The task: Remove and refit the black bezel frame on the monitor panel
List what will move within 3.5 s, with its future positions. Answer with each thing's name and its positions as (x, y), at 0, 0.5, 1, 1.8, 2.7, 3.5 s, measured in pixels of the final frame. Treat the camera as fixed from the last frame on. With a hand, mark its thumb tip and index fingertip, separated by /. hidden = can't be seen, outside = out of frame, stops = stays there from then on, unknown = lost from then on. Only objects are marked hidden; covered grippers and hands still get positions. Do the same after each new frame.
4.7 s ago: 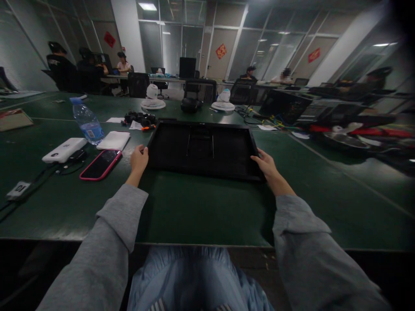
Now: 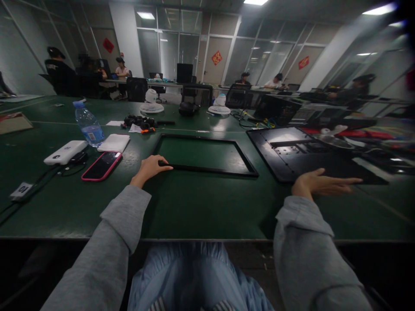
black rectangular bezel frame: (203, 154) (208, 143) (215, 126) (207, 145) (205, 146) (203, 147)
black monitor panel: (305, 155) (266, 150) (237, 146) (207, 147) (205, 147) (203, 149)
left hand: (172, 167)/(167, 165) (170, 159)/(165, 159) (168, 153)/(163, 152) (173, 161)/(169, 158) (159, 153)/(156, 147) (155, 153)/(152, 153)

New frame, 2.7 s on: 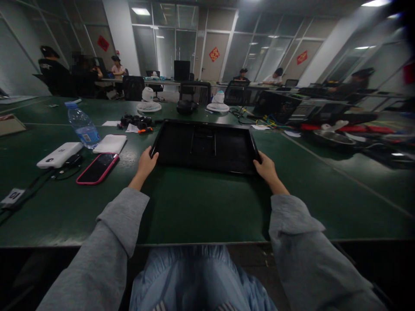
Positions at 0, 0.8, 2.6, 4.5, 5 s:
black rectangular bezel frame: (204, 145) (202, 146) (200, 148) hidden (239, 118)
black monitor panel: (204, 147) (202, 148) (200, 150) (305, 151) (305, 151)
left hand: (157, 153)/(154, 147) (152, 154)/(150, 153) (144, 150)/(143, 147) (148, 151)/(148, 150) (148, 148)/(142, 143)
right hand: (254, 160)/(253, 150) (250, 158)/(251, 150) (243, 156)/(244, 148) unknown

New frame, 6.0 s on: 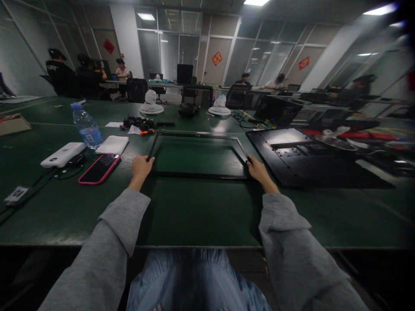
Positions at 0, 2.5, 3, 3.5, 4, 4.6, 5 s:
black rectangular bezel frame: (200, 155) (211, 143) (210, 147) (208, 148) (207, 147) (201, 149) (200, 151)
black monitor panel: (307, 156) (205, 145) (208, 149) (208, 149) (208, 149) (201, 149) (200, 151)
left hand: (153, 158)/(150, 159) (170, 166)/(166, 162) (172, 167)/(168, 163) (175, 170)/(171, 167) (160, 154)/(159, 150) (152, 154)/(150, 155) (151, 154)/(150, 154)
right hand: (248, 162)/(247, 156) (255, 157)/(253, 152) (258, 155)/(261, 146) (256, 155)/(259, 148) (255, 156)/(258, 153) (250, 159)/(251, 153) (249, 159)/(251, 154)

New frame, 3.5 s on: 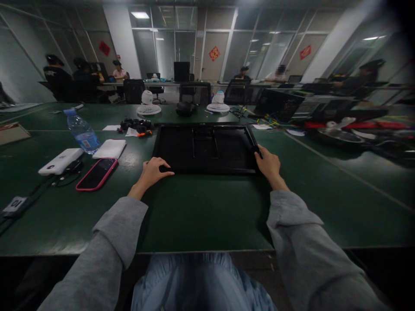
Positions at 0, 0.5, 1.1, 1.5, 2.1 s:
black rectangular bezel frame: (206, 148) (205, 147) (199, 149) stops
black monitor panel: (206, 149) (205, 148) (199, 150) stops
left hand: (173, 172)/(169, 169) (157, 157)/(156, 152) (149, 157)/(147, 157) (148, 157)/(147, 157) (164, 158)/(158, 147)
right hand: (256, 153)/(259, 145) (255, 154)/(258, 150) (249, 157)/(250, 150) stops

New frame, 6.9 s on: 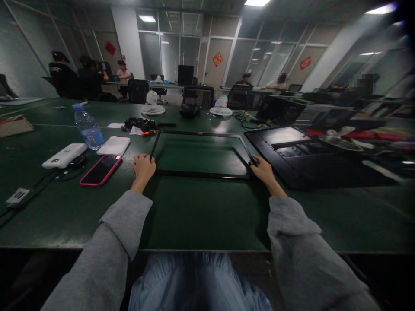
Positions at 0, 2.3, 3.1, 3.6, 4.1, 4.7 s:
black rectangular bezel frame: (202, 153) (218, 130) (209, 148) (208, 151) stops
black monitor panel: (306, 156) (239, 148) (207, 152) stops
left hand: (154, 160)/(155, 159) (170, 157)/(164, 155) (172, 169)/(166, 165) (171, 165)/(167, 166) (156, 157)/(155, 156) (156, 157)/(153, 155)
right hand: (251, 165)/(250, 156) (270, 166)/(277, 155) (258, 158)/(261, 147) (258, 162)/(258, 153) (257, 161)/(258, 154) (254, 161)/(257, 155)

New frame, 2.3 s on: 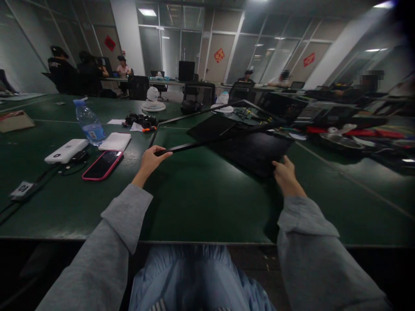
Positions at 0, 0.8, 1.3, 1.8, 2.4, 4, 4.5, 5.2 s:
black rectangular bezel frame: (219, 126) (209, 144) (208, 148) (206, 149) (206, 148) (295, 146) (316, 151) (258, 118)
black monitor panel: (240, 144) (208, 148) (208, 148) (206, 150) (206, 150) (295, 148) (314, 154) (314, 154)
left hand: (170, 153)/(165, 151) (173, 165)/(167, 161) (172, 161)/(168, 161) (157, 153)/(156, 152) (156, 153)/(153, 151) (145, 152)/(145, 148) stops
right hand: (270, 163)/(277, 152) (258, 154)/(262, 144) (258, 159)/(259, 149) (257, 158)/(258, 151) (254, 158)/(257, 151) (307, 175)/(335, 170) (293, 159)/(315, 143) (278, 149)/(297, 136)

